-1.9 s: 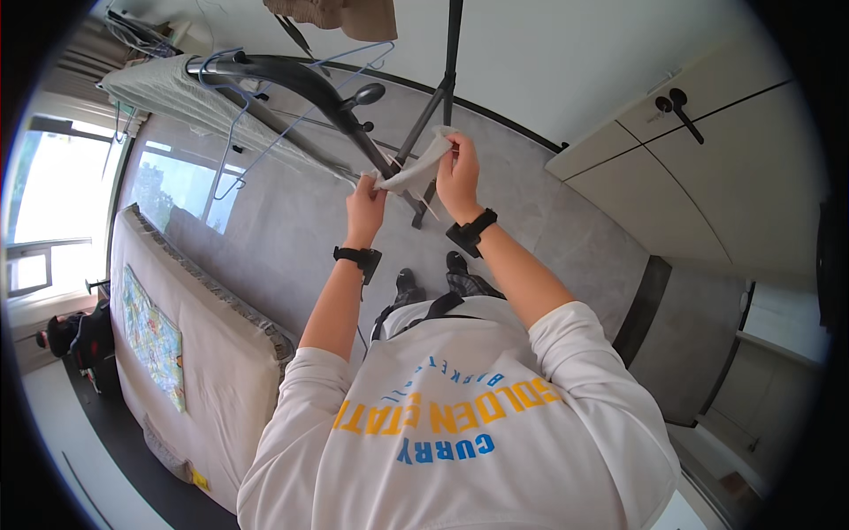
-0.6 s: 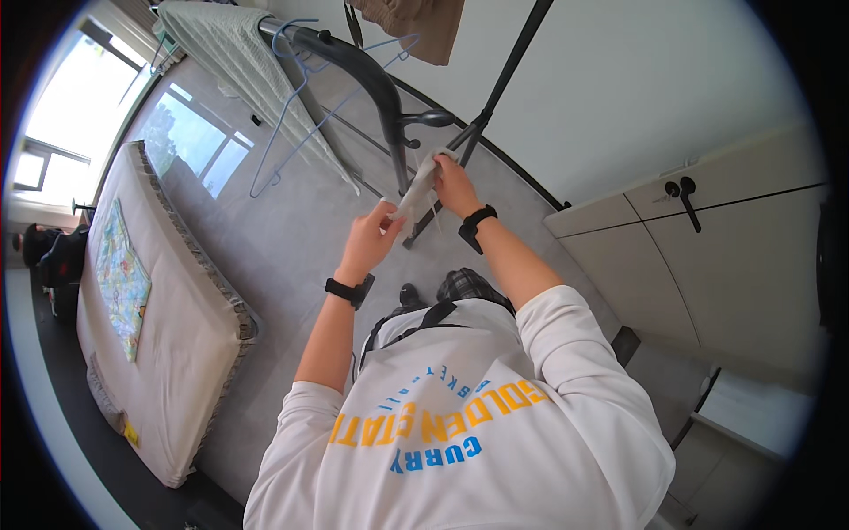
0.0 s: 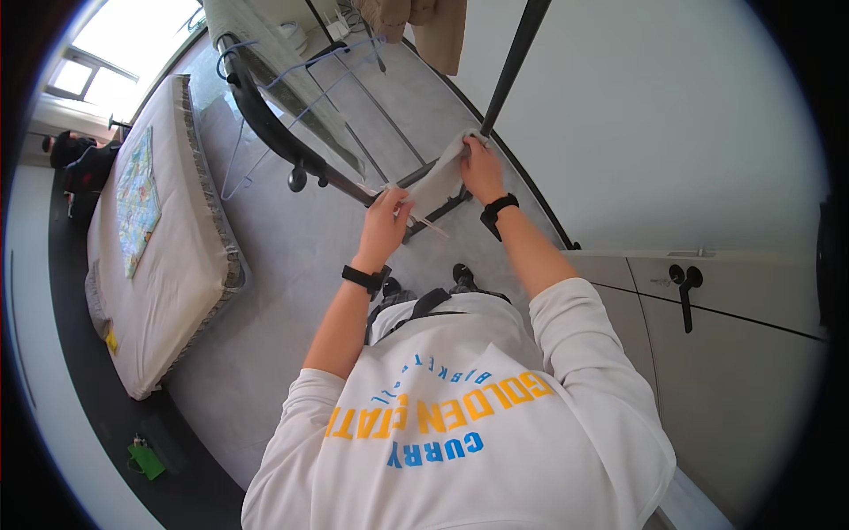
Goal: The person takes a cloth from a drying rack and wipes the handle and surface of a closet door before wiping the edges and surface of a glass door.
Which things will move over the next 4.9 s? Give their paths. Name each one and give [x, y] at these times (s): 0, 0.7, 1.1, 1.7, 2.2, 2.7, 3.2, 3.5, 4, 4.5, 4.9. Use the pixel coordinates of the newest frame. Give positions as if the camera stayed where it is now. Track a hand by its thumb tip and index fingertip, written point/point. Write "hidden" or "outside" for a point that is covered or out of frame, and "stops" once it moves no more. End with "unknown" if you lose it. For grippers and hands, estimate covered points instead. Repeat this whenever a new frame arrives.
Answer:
light gray cloth: [439, 179] [371, 219] [419, 189] [447, 159] [451, 168] [445, 157] [456, 102] [462, 89] [454, 134] [488, 76] [486, 43]
left hand: [411, 205]/[407, 197] [347, 241]/[342, 237] [383, 218]/[376, 214] [409, 189]/[406, 183] [415, 196]/[411, 191] [400, 180]/[396, 176] [371, 147]/[363, 143] [384, 136]/[376, 130] [409, 132]/[404, 122] [400, 110]/[392, 95] [401, 106]/[398, 89]
right hand: [465, 158]/[464, 141] [392, 198]/[386, 187] [457, 163]/[457, 153] [470, 129]/[485, 115] [480, 145]/[484, 138] [487, 125]/[491, 117] [481, 65]/[495, 36] [475, 46]/[487, 18] [480, 114]/[480, 95] [502, 38]/outside outside

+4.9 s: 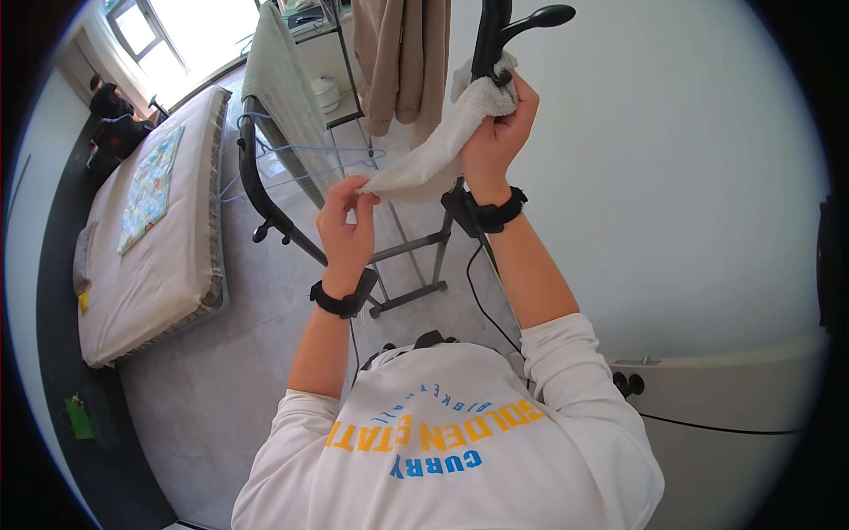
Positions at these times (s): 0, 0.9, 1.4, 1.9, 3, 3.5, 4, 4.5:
light gray cloth: [438, 151] [428, 234] [421, 259] [375, 284] [402, 256] [434, 251] [424, 261] [468, 313]
left hand: [365, 193]/[364, 179] [388, 236]/[387, 228] [380, 276]/[378, 270] [340, 305]/[337, 298] [374, 266]/[366, 250] [404, 261]/[404, 242] [371, 267]/[369, 261] [421, 300]/[420, 290]
right hand: [479, 96]/[507, 66] [445, 208]/[457, 189] [440, 243]/[451, 228] [397, 258]/[394, 246] [448, 250]/[445, 242] [472, 252]/[476, 245] [467, 263]/[471, 253] [515, 325]/[520, 310]

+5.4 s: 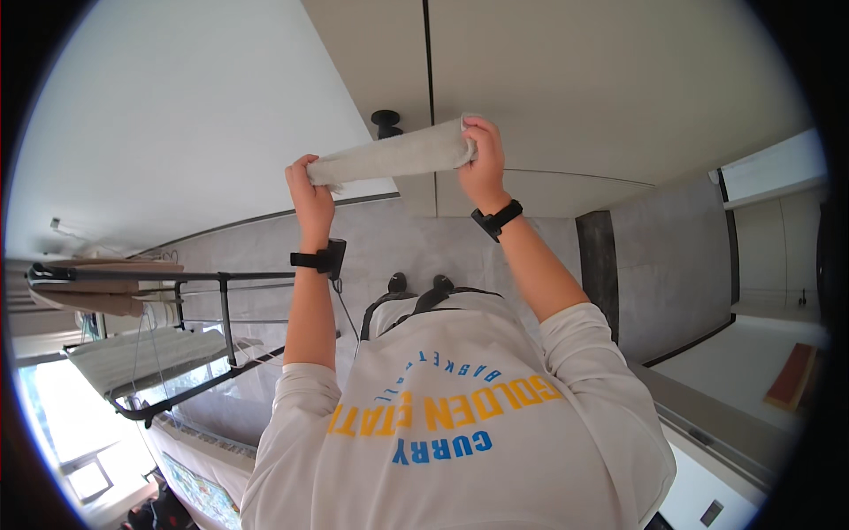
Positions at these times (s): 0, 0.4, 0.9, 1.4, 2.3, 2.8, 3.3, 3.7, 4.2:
light gray cloth: [394, 155] [393, 143] [380, 161] [400, 148] [383, 140] [368, 59] [349, 13] [359, 44] [385, 110]
left hand: [314, 182]/[315, 158] [340, 155]/[330, 134] [348, 189]/[345, 181] [345, 140]/[346, 127] [349, 111]/[350, 95] [325, 32]/[293, 8] outside outside [355, 80]/[344, 73]
right hand: [465, 144]/[466, 134] [438, 156]/[445, 129] [387, 162]/[382, 135] [428, 161]/[423, 137] [404, 154]/[401, 136] [415, 104]/[428, 88] [391, 90]/[404, 67] [400, 109]/[406, 94] [423, 142]/[427, 127]

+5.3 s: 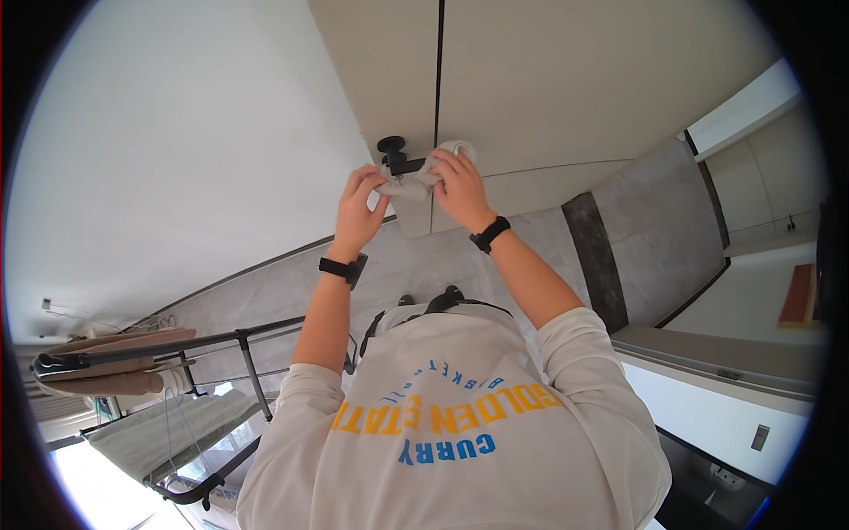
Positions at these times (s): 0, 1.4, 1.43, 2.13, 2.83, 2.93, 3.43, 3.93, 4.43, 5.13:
light gray cloth: [413, 185] [412, 171] [409, 172] [410, 180] [409, 182] [422, 182] [426, 185] [406, 178] [414, 182] [442, 184]
left hand: [384, 195]/[384, 182] [392, 175]/[393, 161] [390, 175]/[391, 161] [377, 180]/[376, 170] [383, 197]/[383, 188] [389, 199]/[388, 191] [399, 187]/[398, 177] [391, 183]/[392, 174] [378, 192]/[375, 181] [420, 173]/[423, 162]
right hand: [440, 181]/[435, 171] [429, 179]/[424, 161] [426, 180]/[420, 162] [429, 179]/[423, 161] [421, 185]/[415, 173] [437, 181]/[432, 169] [443, 182]/[444, 167] [412, 186]/[412, 170] [433, 181]/[430, 170] [473, 190]/[473, 176]

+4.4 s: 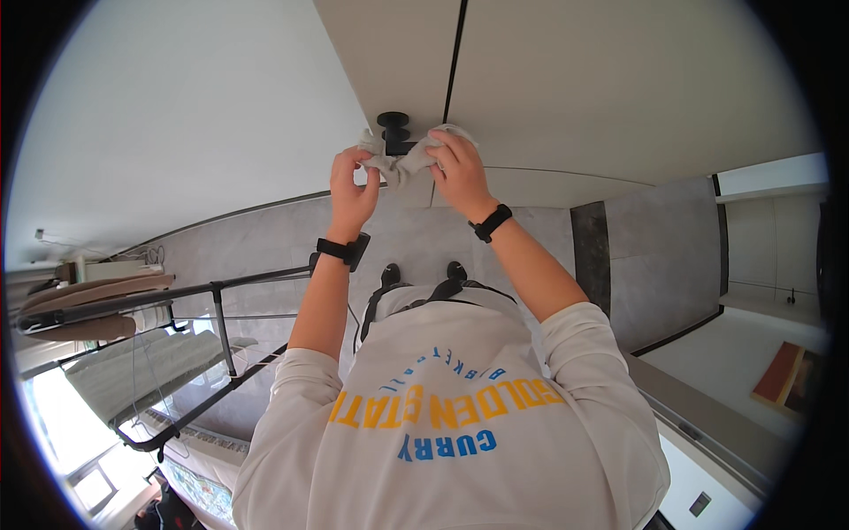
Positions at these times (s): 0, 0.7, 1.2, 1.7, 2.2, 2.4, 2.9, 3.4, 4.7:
light gray cloth: [411, 163] [441, 171] [458, 170] [424, 165] [385, 159] [398, 153] [440, 151] [438, 149] [462, 151]
left hand: [371, 167]/[368, 155] [420, 155]/[425, 143] [442, 157]/[450, 146] [376, 158]/[372, 149] [317, 165]/[309, 172] [325, 150]/[316, 157] [376, 147]/[353, 127] [350, 139]/[355, 125] [382, 165]/[380, 155]
right hand: [433, 165]/[431, 153] [473, 183]/[477, 169] [476, 184]/[483, 172] [457, 168]/[461, 153] [443, 158]/[442, 138] [468, 155]/[468, 135] [521, 153]/[531, 148] [509, 152]/[532, 134] [521, 146]/[525, 129]

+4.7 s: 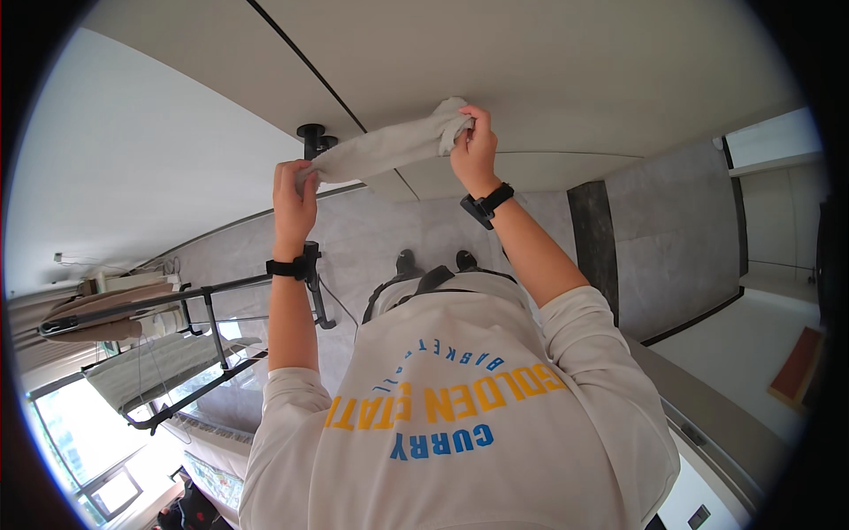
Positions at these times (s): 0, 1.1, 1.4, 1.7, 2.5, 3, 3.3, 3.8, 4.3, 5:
light gray cloth: [387, 147] [391, 152] [365, 132] [362, 137] [411, 109] [386, 142] [457, 131] [409, 117] [327, 132] [508, 95]
left hand: [311, 174]/[307, 164] [318, 162]/[313, 156] [286, 156]/[282, 157] [287, 159]/[283, 160] [329, 157]/[334, 141] [315, 178]/[320, 166] [377, 148]/[387, 139] [320, 161]/[327, 152] [274, 192]/[279, 181] [422, 130]/[434, 122]
right hand: [458, 131]/[457, 113] [458, 131]/[461, 117] [430, 105]/[428, 86] [427, 128]/[422, 113] [485, 97]/[488, 80] [454, 134]/[450, 120] [523, 127]/[522, 112] [486, 93]/[487, 75] [372, 97]/[360, 79] [581, 71]/[587, 53]

